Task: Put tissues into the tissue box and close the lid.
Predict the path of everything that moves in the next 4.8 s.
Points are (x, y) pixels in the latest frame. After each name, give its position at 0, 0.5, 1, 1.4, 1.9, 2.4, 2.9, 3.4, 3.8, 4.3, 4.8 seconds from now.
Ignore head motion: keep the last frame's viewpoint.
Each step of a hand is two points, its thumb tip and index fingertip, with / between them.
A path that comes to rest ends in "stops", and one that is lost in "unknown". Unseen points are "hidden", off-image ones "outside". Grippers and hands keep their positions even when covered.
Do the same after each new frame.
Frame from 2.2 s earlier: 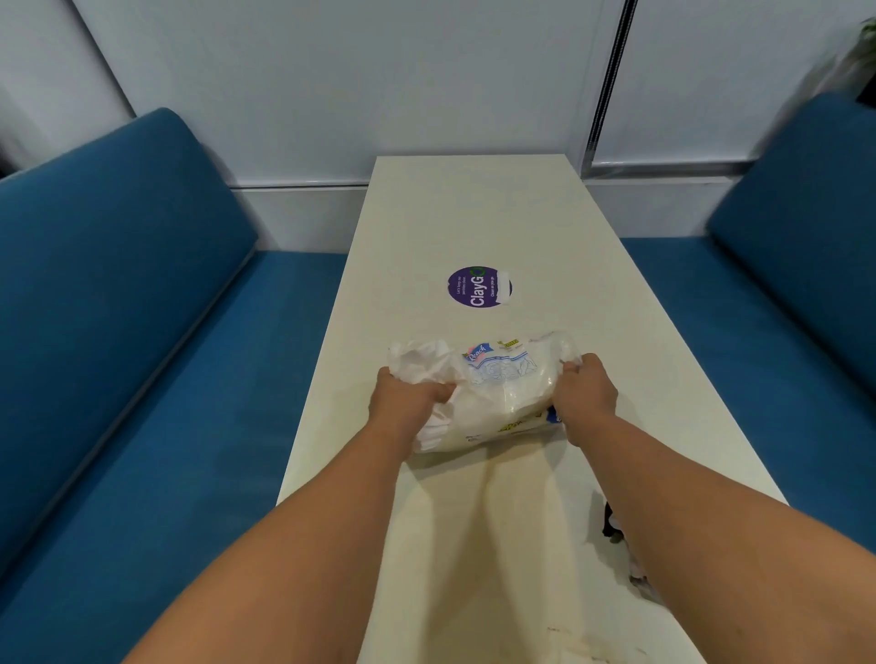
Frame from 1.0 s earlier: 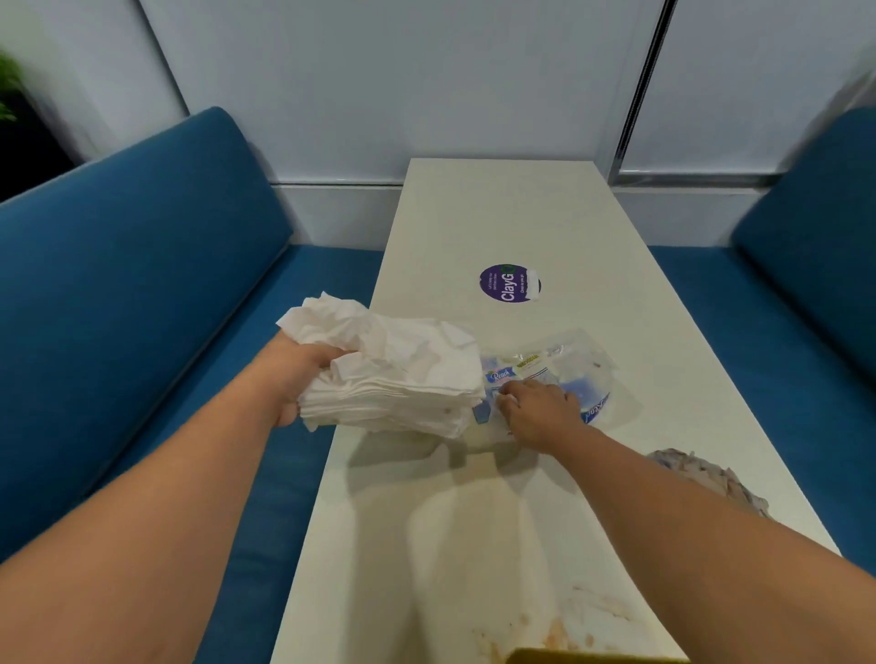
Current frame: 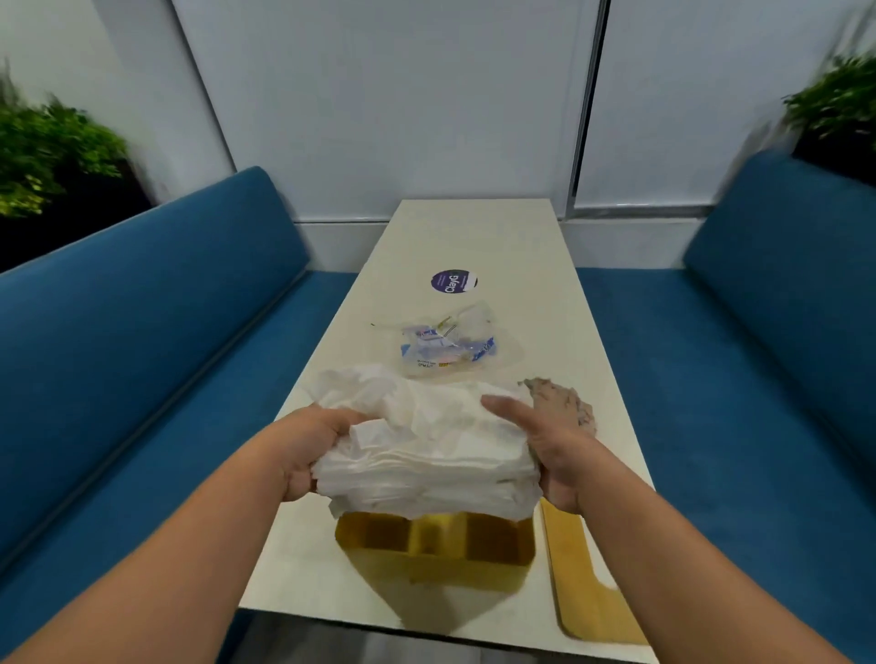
stack of white tissues: (426, 445) (430, 491) (438, 502) (429, 501) (430, 483) (433, 476) (435, 478) (439, 483) (437, 480) (441, 480) (438, 490)
left hand: (380, 426)/(378, 423) (402, 464)/(377, 452) (432, 494)/(394, 467) (416, 482)/(371, 447) (365, 416)/(383, 424) (357, 398)/(377, 415) (366, 448)/(374, 405) (382, 432)/(390, 413) (361, 448)/(369, 422) (381, 440)/(392, 427) (371, 429)/(377, 448)
right hand: (475, 403)/(474, 412) (478, 469)/(497, 450) (484, 491)/(500, 445) (469, 483)/(480, 454) (455, 450)/(457, 439) (474, 428)/(475, 407) (494, 425)/(489, 409) (505, 414)/(489, 417) (503, 459)/(497, 402) (506, 451)/(502, 397) (512, 448)/(496, 438)

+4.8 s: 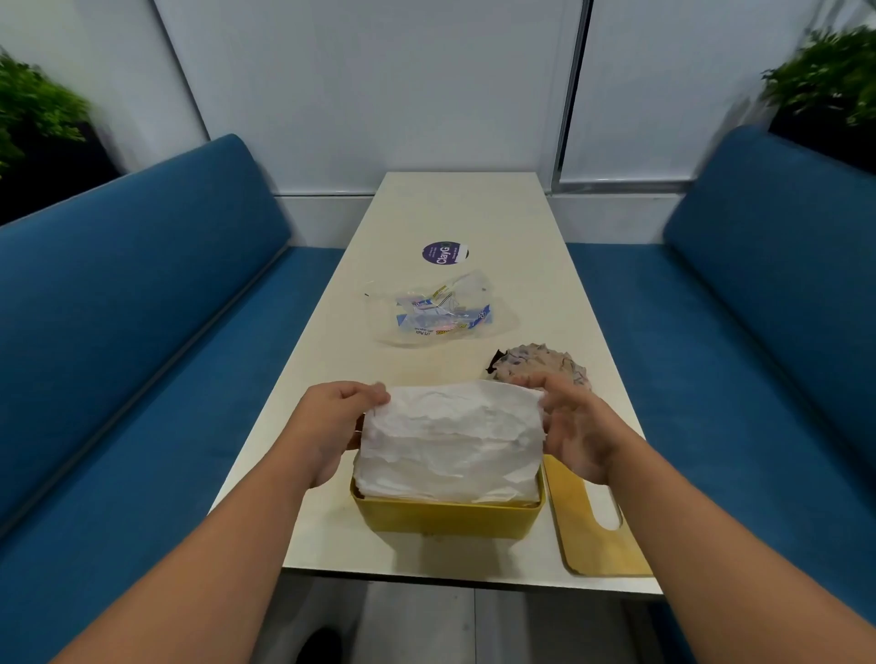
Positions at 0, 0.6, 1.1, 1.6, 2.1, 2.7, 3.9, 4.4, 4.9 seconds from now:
stack of white tissues: (450, 444) (447, 459) (440, 459) (439, 460) (441, 462) (446, 462) (460, 465) (460, 464) (473, 463)
left hand: (382, 387)/(389, 406) (386, 417)/(383, 405) (396, 433)/(397, 419) (413, 477)/(410, 438) (412, 467)/(412, 442) (409, 439)/(428, 447) (447, 489)/(453, 446) (428, 497)/(425, 439) (457, 482)/(452, 418)
right hand: (522, 401)/(504, 393) (503, 407)/(503, 377) (467, 461)/(476, 439) (475, 488)/(475, 441) (477, 489)/(475, 441) (478, 436)/(475, 442) (476, 485)/(466, 439) (497, 495)/(492, 442) (552, 434)/(582, 423)

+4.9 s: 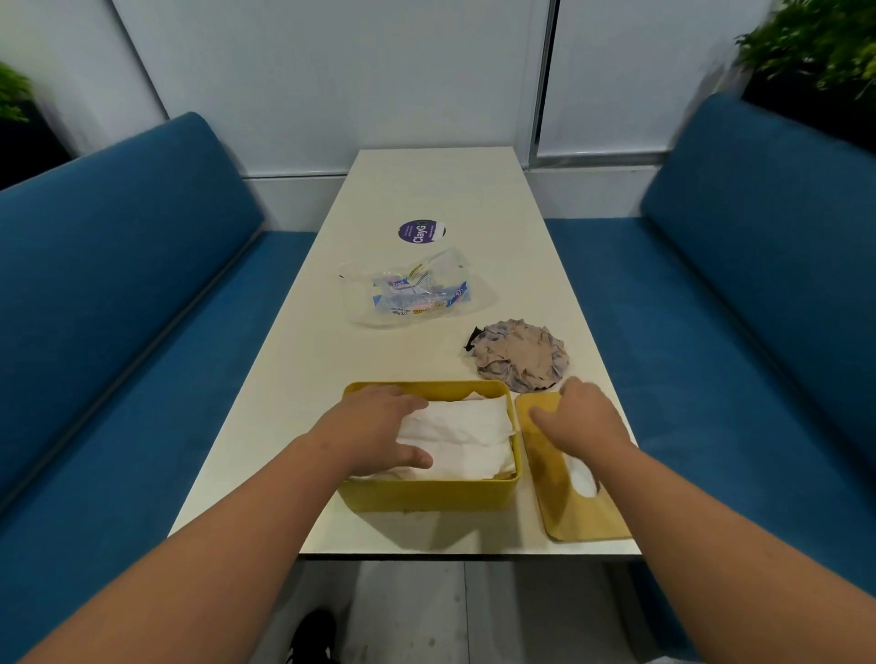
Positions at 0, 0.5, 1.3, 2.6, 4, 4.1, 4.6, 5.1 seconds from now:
stack of white tissues: (449, 438) (453, 440) (416, 433) (416, 433) (416, 433) (416, 433) (439, 422) (433, 418)
slotted wooden lid: (578, 468) (582, 459) (465, 341) (420, 428) (430, 428) stops
left hand: (434, 458)/(429, 396) (432, 468)/(429, 407) (425, 394)/(443, 326) (385, 480)/(405, 419) (409, 403)/(413, 392) (427, 421)/(432, 412) (434, 426)/(430, 423) (426, 395)/(429, 398)
right hand: (530, 406)/(559, 394) (533, 450)/(573, 429) (448, 399)/(435, 343) (432, 478)/(420, 435) (475, 383)/(469, 363) (460, 387)/(452, 365) stops

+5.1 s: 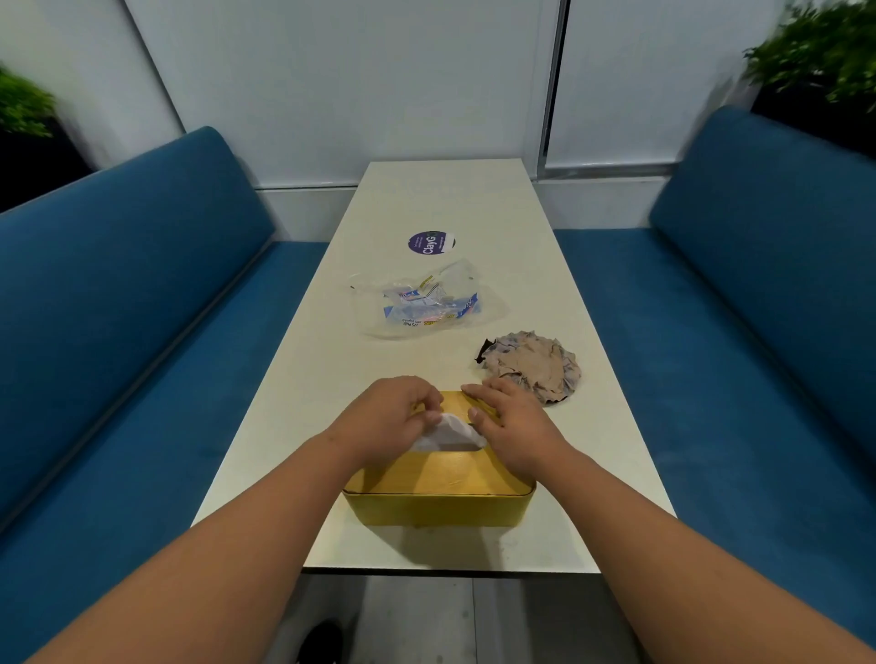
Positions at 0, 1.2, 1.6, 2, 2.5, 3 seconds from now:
stack of white tissues: (449, 434) (431, 423) stops
left hand: (439, 408)/(441, 411) (410, 387)/(412, 395) (395, 394)/(401, 385) (404, 417)/(404, 417) (399, 413)/(393, 379) (395, 416)/(391, 388)
right hand: (471, 405)/(463, 381) (461, 396)/(458, 394) (463, 397)/(459, 397) (463, 399)/(460, 400) (464, 409)/(465, 387) (464, 412)/(467, 388)

